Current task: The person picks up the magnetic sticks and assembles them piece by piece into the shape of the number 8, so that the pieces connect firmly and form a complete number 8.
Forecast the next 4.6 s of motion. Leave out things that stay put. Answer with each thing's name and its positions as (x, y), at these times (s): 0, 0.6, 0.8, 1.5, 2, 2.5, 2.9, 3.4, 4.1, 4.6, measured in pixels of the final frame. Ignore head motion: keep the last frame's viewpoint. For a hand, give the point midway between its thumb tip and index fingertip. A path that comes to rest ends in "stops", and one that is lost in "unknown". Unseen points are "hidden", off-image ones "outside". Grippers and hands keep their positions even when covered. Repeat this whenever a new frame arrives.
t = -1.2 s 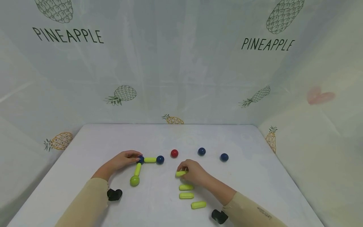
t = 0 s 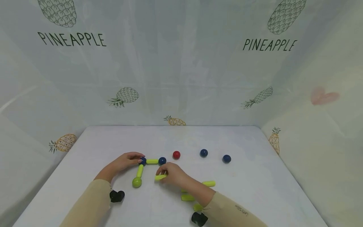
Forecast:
lime green magnetic stick: (161, 177) (153, 179) (152, 181) stops
right hand: (157, 182) (149, 184) (147, 185) (144, 186) (144, 186) (144, 187) (145, 187) (145, 186) (155, 182) (167, 182)

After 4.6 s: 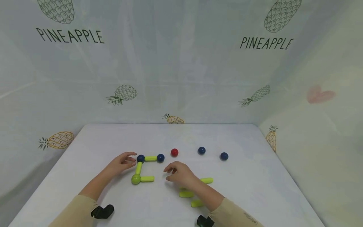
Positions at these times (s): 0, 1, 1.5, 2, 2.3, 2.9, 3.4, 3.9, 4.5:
red magnetic ball: (174, 153) (174, 153) (174, 152) (174, 152) (174, 152) (174, 151) (172, 155) (169, 161) (166, 168)
left hand: (135, 161) (136, 180) stops
right hand: (165, 179) (176, 163) (175, 157) (173, 154) (172, 154) (172, 154) (170, 157) (167, 164) (163, 172)

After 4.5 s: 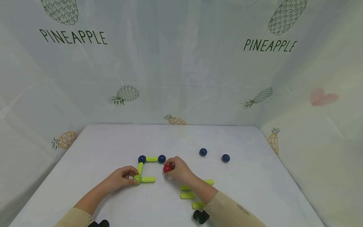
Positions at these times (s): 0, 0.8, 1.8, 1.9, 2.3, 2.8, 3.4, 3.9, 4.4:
red magnetic ball: (167, 169) (162, 175) (159, 179) stops
right hand: (164, 173) (158, 179) (156, 184) (156, 184) (157, 184) (168, 183) (187, 182) (197, 184) (204, 187)

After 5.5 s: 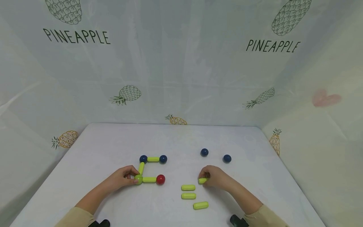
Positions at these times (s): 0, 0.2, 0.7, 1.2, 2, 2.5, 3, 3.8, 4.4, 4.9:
lime green magnetic stick: (150, 180) (150, 180) (150, 180) (150, 180) (150, 180) (150, 180) (150, 180) (150, 180) (150, 180) (157, 177)
red magnetic ball: (161, 180) (161, 180) (161, 180) (161, 180) (161, 180) (161, 180) (161, 180) (161, 180) (161, 180) (168, 176)
lime green magnetic stick: (204, 180) (201, 180) (192, 175) (182, 170) (165, 166) (163, 165) (161, 166) (162, 168) (162, 168) (168, 165)
left hand: (138, 181) (138, 181) (138, 181) (138, 182) (139, 181) (139, 181) (139, 181) (138, 181) (139, 182) (146, 178)
right hand: (203, 185) (200, 184) (190, 180) (179, 174) (163, 169) (160, 165) (159, 165) (161, 168) (161, 169) (167, 167)

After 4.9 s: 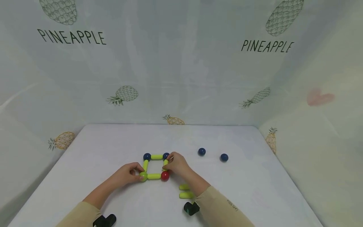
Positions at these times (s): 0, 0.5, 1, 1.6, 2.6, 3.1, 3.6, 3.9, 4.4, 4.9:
magnetic stick and ball assembly: (146, 165) (155, 160) (162, 158) (169, 152) (172, 149) stops
lime green magnetic stick: (154, 177) (163, 172) (171, 168) (178, 162) (181, 157) stops
red magnetic ball: (165, 176) (174, 171) (181, 168) (187, 162) (191, 156) stops
lime green magnetic stick: (166, 165) (174, 161) (181, 158) (187, 153) (190, 148) stops
lime green magnetic stick: (185, 187) (185, 187) (185, 187) (185, 187) (186, 188) (185, 181) (179, 173) (177, 171) (175, 169) (173, 169)
left hand: (143, 178) (153, 173) (161, 169) (169, 163) (173, 155) (171, 148) stops
right hand: (165, 167) (173, 163) (182, 163) (184, 182) (184, 192) (182, 184) (177, 175) (175, 172) (173, 169) (172, 168)

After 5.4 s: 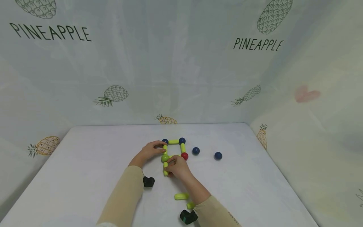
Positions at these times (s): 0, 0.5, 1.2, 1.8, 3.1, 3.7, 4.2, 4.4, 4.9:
dark blue magnetic ball: (196, 151) (196, 151) (196, 151) (196, 151) (196, 151) (196, 153) (194, 157) (192, 160) (184, 165)
right hand: (166, 168) (166, 168) (182, 161) (194, 156) (196, 153) (195, 155) (192, 160) (190, 162) (183, 169)

